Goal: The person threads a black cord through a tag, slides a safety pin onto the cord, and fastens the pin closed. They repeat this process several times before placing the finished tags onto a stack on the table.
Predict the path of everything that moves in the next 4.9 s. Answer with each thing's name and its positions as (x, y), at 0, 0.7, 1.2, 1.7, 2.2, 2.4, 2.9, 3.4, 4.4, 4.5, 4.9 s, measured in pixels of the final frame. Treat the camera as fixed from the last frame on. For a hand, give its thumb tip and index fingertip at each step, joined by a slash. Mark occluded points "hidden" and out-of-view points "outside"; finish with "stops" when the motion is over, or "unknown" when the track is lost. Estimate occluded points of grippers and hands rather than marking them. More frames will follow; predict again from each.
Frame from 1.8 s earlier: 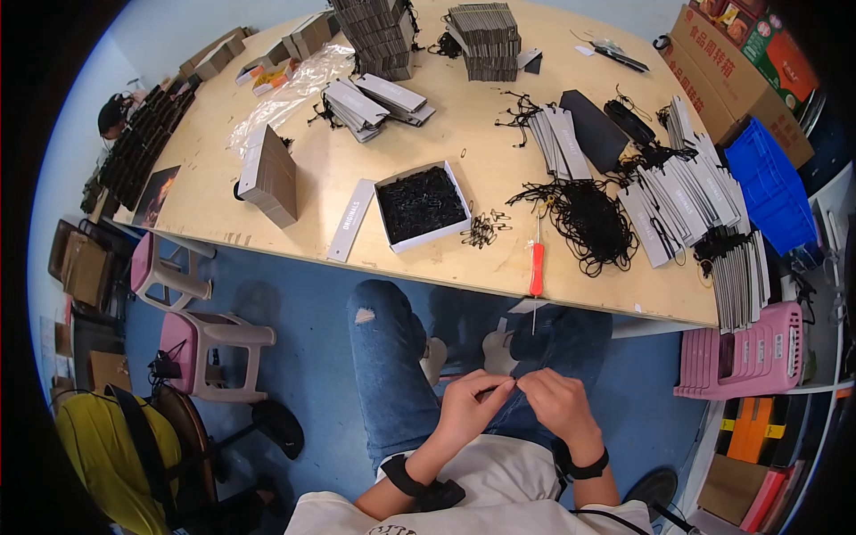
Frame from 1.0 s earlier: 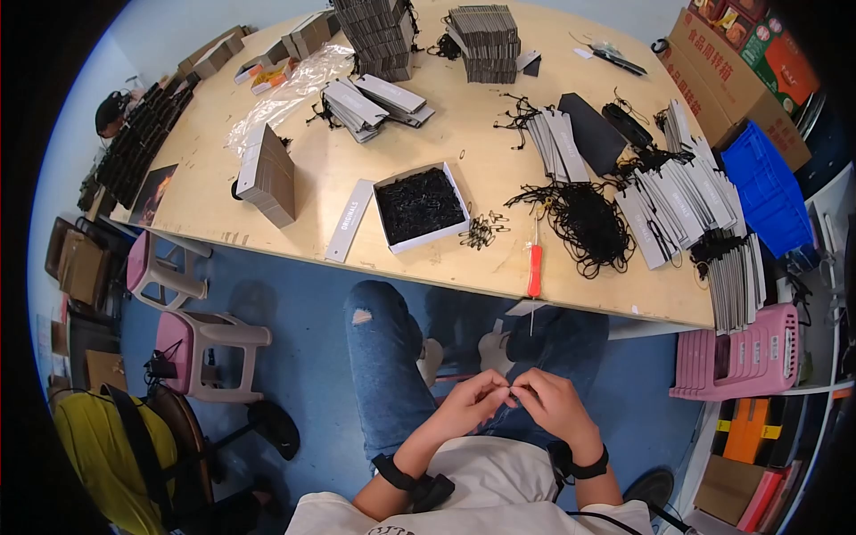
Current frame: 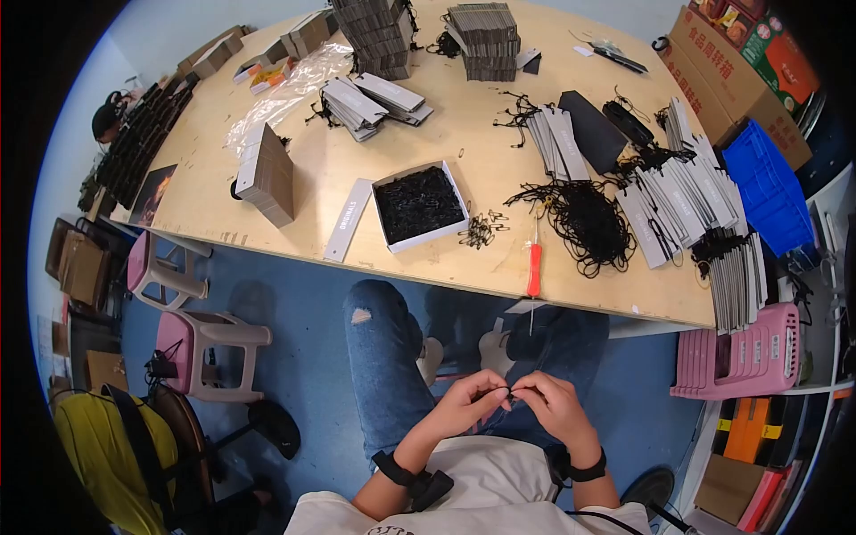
left hand: (502, 392)/(507, 393) (506, 399)/(507, 402) (506, 411)/(508, 416) (501, 388)/(503, 392) (510, 393)/(514, 384) (513, 394)/(517, 382) (513, 395)/(517, 392) (510, 390)/(512, 385) (511, 396)/(511, 393) (512, 398)/(512, 395) (498, 379)/(505, 379)
right hand: (519, 393)/(519, 388) (516, 400)/(520, 392) (511, 411)/(517, 405) (521, 396)/(528, 389) (524, 391)/(529, 386) (525, 391)/(530, 386) (526, 398)/(526, 383) (529, 393)/(532, 390) (527, 391)/(530, 388) (530, 390)/(533, 387) (521, 390)/(525, 386)

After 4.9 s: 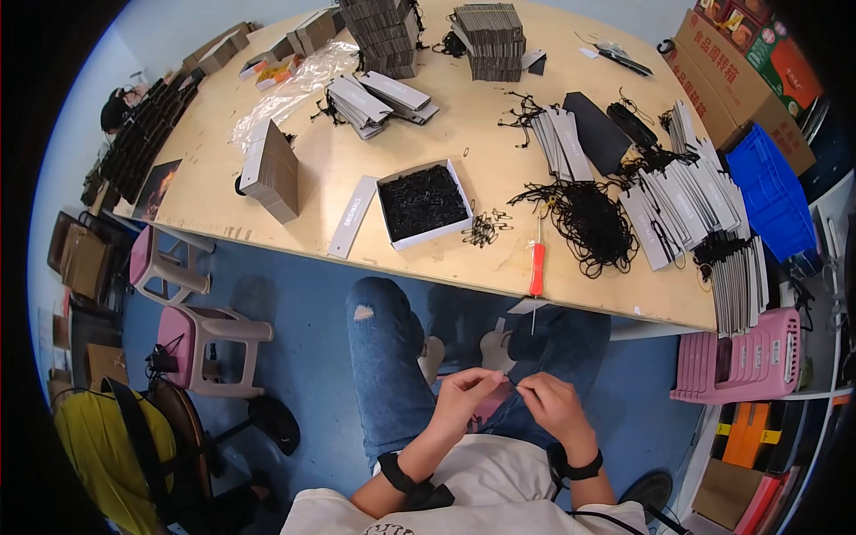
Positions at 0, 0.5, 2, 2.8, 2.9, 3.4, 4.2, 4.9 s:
left hand: (499, 377)/(505, 378) (512, 390)/(512, 386) (501, 381)/(503, 388) stops

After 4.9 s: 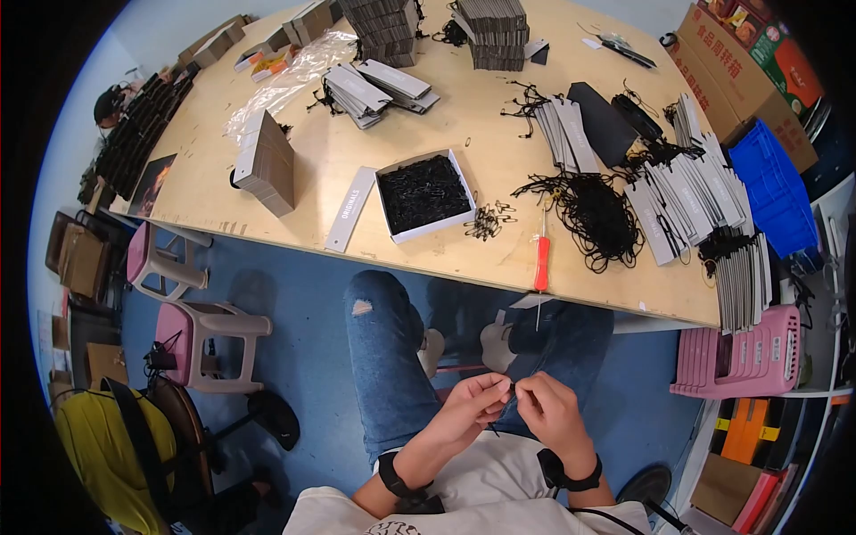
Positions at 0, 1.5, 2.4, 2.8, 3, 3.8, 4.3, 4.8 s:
left hand: (504, 381)/(511, 388) (507, 384)/(509, 386) (512, 388)/(513, 387) (512, 401)/(511, 394) (512, 405)/(513, 398) (515, 399)/(515, 394) (516, 398)/(517, 397) (518, 386)/(521, 384)

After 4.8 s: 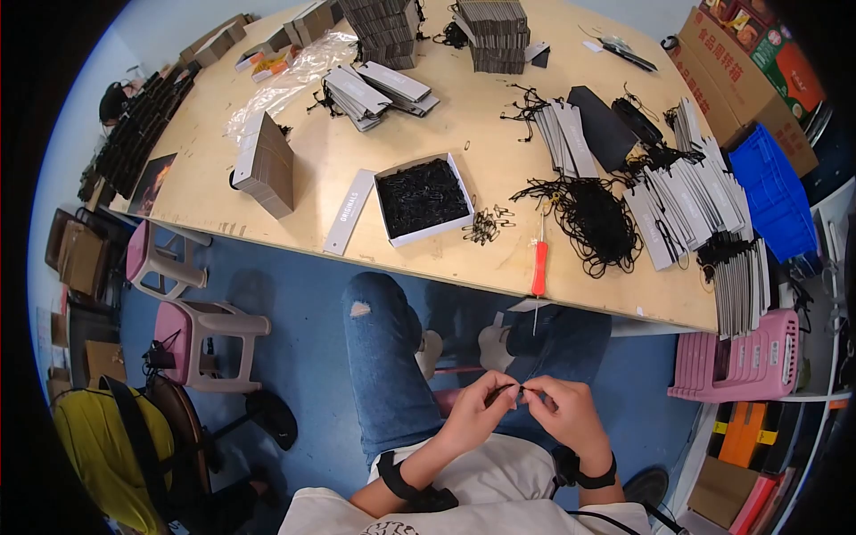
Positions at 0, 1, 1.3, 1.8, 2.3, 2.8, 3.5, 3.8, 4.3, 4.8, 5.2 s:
left hand: (515, 390)/(517, 387) (516, 389)/(519, 390) (516, 388)/(521, 390) (512, 384)/(516, 384) (511, 384)/(514, 388) (516, 411)/(517, 409) (512, 392)/(515, 394) (515, 391)/(518, 391) (514, 399)/(520, 397) stops
right hand: (527, 396)/(529, 388) (527, 393)/(527, 389) (525, 396)/(530, 389) (524, 394)/(526, 386) (519, 394)/(524, 390) (531, 413)/(531, 410) (527, 399)/(530, 391) (531, 395)/(532, 392) stops

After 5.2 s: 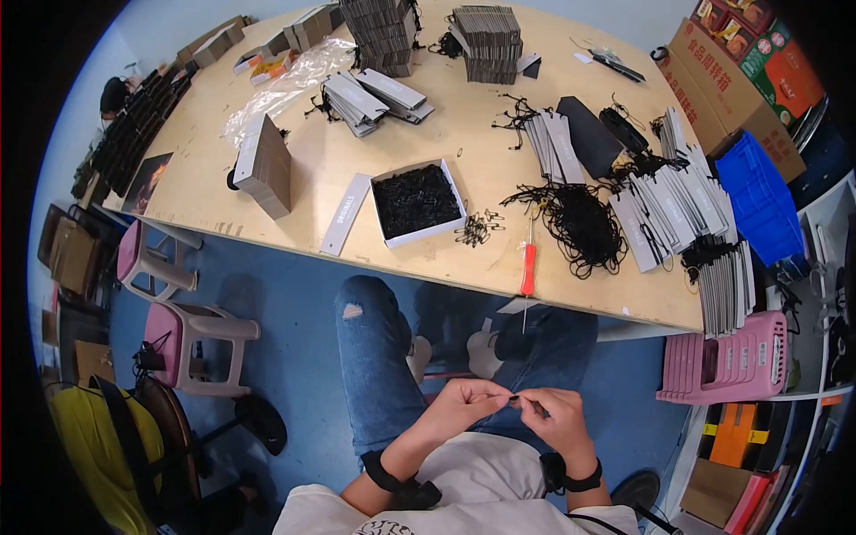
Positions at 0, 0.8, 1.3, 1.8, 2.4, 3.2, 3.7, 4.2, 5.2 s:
black cord: (515, 399) (513, 399) (521, 412) (522, 393) (573, 348) (541, 365) (527, 359) (537, 364) (519, 353)
gray paper tag: (519, 305) (519, 305) (519, 305) (519, 305) (519, 305) (518, 306) (518, 335) (517, 376) (521, 383)
left hand: (505, 399)/(513, 399) (510, 400)/(509, 406) (505, 407)/(504, 413) (492, 389)/(503, 384) (509, 335)/(518, 317) (512, 316)/(520, 294) (508, 333)/(511, 327) (510, 368)/(515, 346) (510, 373)/(508, 348)
right hand: (521, 403)/(523, 394) (517, 402)/(520, 396) (525, 418)/(525, 411) (541, 401)/(538, 398) (601, 355)/(601, 352) (547, 370)/(546, 368) (538, 372)/(531, 370) (550, 368)/(549, 360) (528, 348)/(529, 340)

